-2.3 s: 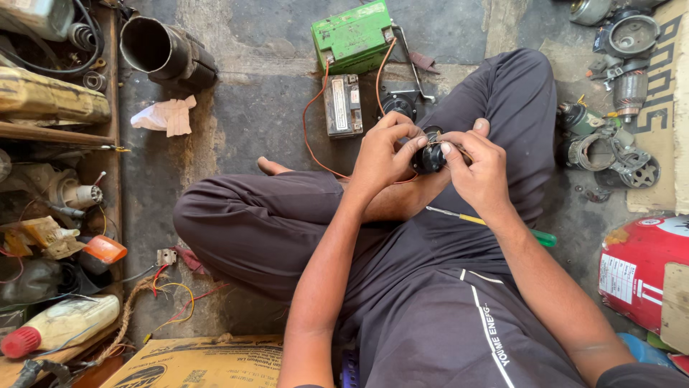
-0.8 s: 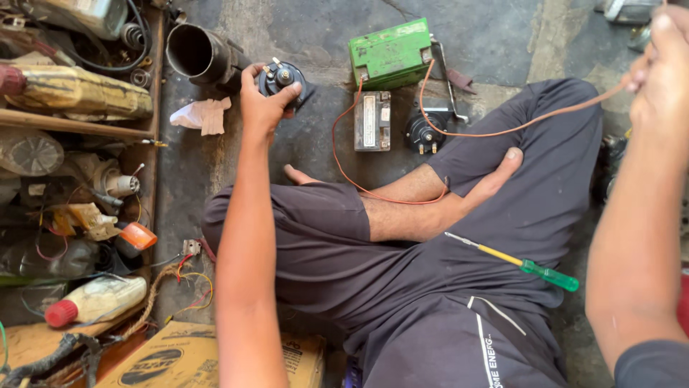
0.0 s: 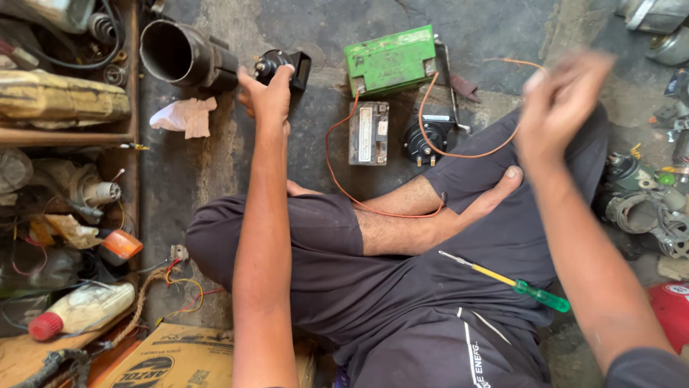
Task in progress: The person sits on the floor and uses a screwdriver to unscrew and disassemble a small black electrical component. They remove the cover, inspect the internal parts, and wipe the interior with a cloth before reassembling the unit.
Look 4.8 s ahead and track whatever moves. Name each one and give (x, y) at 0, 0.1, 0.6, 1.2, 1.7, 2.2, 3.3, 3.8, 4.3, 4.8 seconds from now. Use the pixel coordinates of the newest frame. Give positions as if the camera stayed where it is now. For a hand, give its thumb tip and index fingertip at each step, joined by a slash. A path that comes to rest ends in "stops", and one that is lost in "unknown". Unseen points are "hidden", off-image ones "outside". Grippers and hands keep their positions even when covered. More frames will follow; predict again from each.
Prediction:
black electric horn: (282, 69) (286, 66) (275, 85) stops
black electric horn: (427, 139) (427, 139) (421, 144) (358, 201) (350, 196) (353, 199) (342, 203) (332, 214) (344, 207) (355, 203)
green-handled screwdriver: (506, 280) (506, 280) (506, 280) (506, 280) (469, 293) (412, 284) (413, 282) (406, 292) (408, 282) (423, 289)
left hand: (289, 68)/(242, 67) (289, 66)/(248, 61) (346, 197)/(350, 188) (313, 214)/(354, 200) (309, 218)/(347, 202) (314, 227)/(344, 199) (293, 236)/(327, 207) (280, 255)/(314, 217) (302, 248)/(331, 211) (320, 234)/(344, 206)
right hand: (541, 83)/(557, 73) (475, 150)/(479, 156) (412, 172)/(419, 138) (500, 323)/(510, 296) (473, 363)/(472, 334) (408, 350)/(402, 323) (424, 331)/(407, 316) (418, 332)/(387, 338) (415, 339)/(409, 314) (420, 346)/(403, 322)

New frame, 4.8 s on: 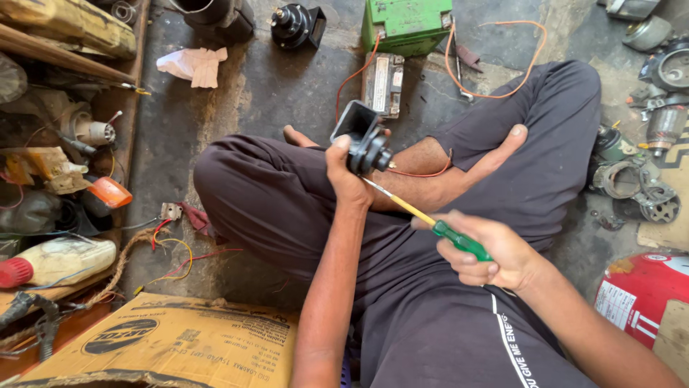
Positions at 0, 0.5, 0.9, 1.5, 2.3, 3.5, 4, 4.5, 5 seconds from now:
black electric horn: (364, 141) (384, 123) (402, 83) (392, 82) stops
green-handled screwdriver: (428, 220) (455, 183) (468, 115) (429, 117) (441, 117) (445, 125) (441, 125) (435, 121) (431, 121)
left hand: (341, 138)/(364, 119) (361, 111)/(381, 103) (375, 69)/(406, 50) (363, 74)/(394, 54) stops
right hand: (440, 235)/(419, 224) (494, 203)/(473, 178) (502, 97)/(513, 97) (447, 129)/(453, 89) (455, 125)/(466, 87) (470, 138)/(486, 123) (469, 144)/(475, 129) (470, 151)/(457, 143) (464, 153)/(455, 146)

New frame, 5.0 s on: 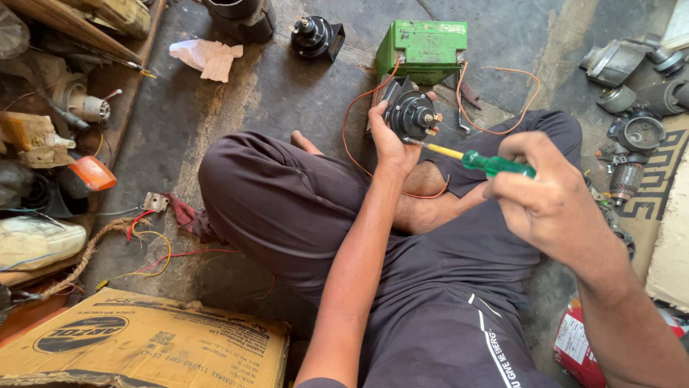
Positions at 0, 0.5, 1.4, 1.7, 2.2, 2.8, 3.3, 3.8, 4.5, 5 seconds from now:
black electric horn: (409, 111) (413, 114) (412, 114) (410, 116) (409, 121) (409, 123) (414, 125) (428, 134) stops
green-handled screwdriver: (465, 157) (473, 156) (476, 153) (488, 156) (506, 135) (506, 139) (502, 166) (500, 191) (511, 182) (511, 183)
left hand: (383, 100)/(414, 87) (385, 101)/(418, 89) (385, 101)/(417, 89) (383, 103)/(417, 88) (383, 107)/(416, 94) (385, 112)/(416, 93) (393, 116)/(425, 101) (412, 123)/(442, 120) (417, 122)/(436, 128) (415, 124)/(433, 128)
right hand: (492, 191)/(487, 184) (490, 184)/(505, 149) (491, 170)/(498, 149) (514, 160)/(525, 149) (536, 141)/(546, 139) (540, 134)/(543, 146) (552, 182)/(518, 186) (522, 205)/(504, 193) (522, 203)/(515, 189) (518, 200)/(521, 182)

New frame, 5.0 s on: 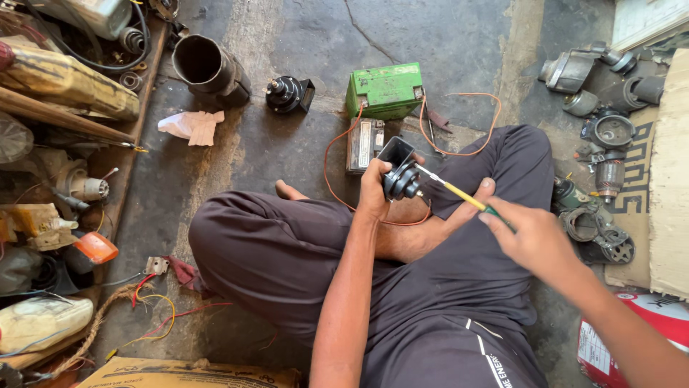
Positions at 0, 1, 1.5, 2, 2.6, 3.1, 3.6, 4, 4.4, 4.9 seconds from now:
green-handled screwdriver: (476, 203) (475, 204) (481, 189) (480, 182) (475, 182) (482, 185) (483, 184) (490, 182) (487, 178) (512, 192)
left hand: (386, 161)/(404, 161) (383, 162)/(406, 156) (378, 160)/(402, 153) (372, 157)/(397, 150) (370, 158)/(396, 148) (373, 157)/(398, 149) stops
right hand: (484, 218)/(484, 200) (490, 225)/(484, 200) (530, 191)/(536, 173) (518, 196)/(518, 187) (501, 207)/(508, 199) (517, 198)/(519, 191) (506, 200)/(534, 175) (520, 199)/(537, 180) (509, 191)/(520, 172) (528, 197)/(547, 188)

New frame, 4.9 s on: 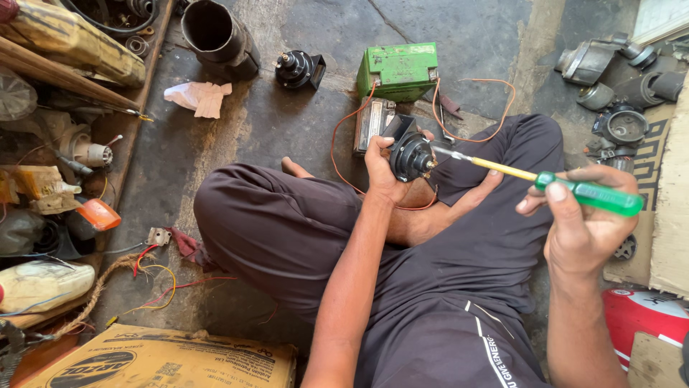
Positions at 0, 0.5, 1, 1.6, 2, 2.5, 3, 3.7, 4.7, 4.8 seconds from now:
black electric horn: (411, 152) (413, 154) (411, 154) (429, 181) (436, 189) (434, 188) (431, 190) (426, 189) stops
green-handled screwdriver: (535, 178) (489, 182) (478, 190) (493, 220) (499, 228) (495, 223) (498, 216) (502, 213) (499, 199) (500, 200)
left hand: (388, 137)/(418, 127) (392, 139)/(423, 130) (391, 140)/(422, 132) (422, 163)/(442, 163) (438, 168)/(449, 177) (431, 168)/(446, 173) (428, 170)/(442, 173) (423, 169)/(438, 172) stops
right hand: (553, 184)/(574, 175) (504, 192)/(523, 181) (499, 203)/(509, 196) (529, 233)/(499, 246) (528, 247)/(518, 256) (511, 247)/(507, 218) (510, 228)/(494, 218) (515, 230)/(506, 209) (543, 209)/(544, 181) (530, 208)/(539, 186)

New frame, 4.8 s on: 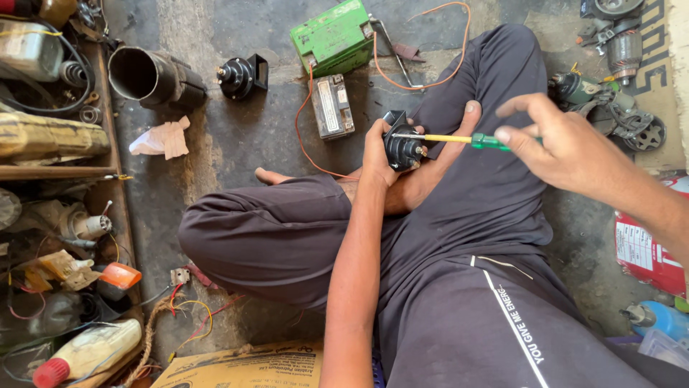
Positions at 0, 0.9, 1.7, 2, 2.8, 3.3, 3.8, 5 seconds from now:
black electric horn: (404, 144) (404, 143) (404, 143) (405, 142) (357, 130) (358, 131) (358, 130) (399, 141)
green-handled screwdriver: (468, 139) (466, 138) (464, 130) (464, 130) (466, 149) (457, 148) (460, 145) (472, 173)
left hand: (391, 125)/(412, 122) (389, 123)/(411, 119) (390, 123)/(412, 119) (389, 123)/(411, 120) (327, 126)/(357, 97) (331, 125)/(359, 97) (331, 126)/(359, 97) (384, 129)/(406, 116)
right hand: (501, 138)/(506, 110) (500, 150)/(506, 139) (491, 142)/(495, 129) (495, 146)/(491, 142) (490, 155)/(499, 148) (481, 154)/(487, 146) (483, 151)/(490, 146) (497, 200)/(492, 176)

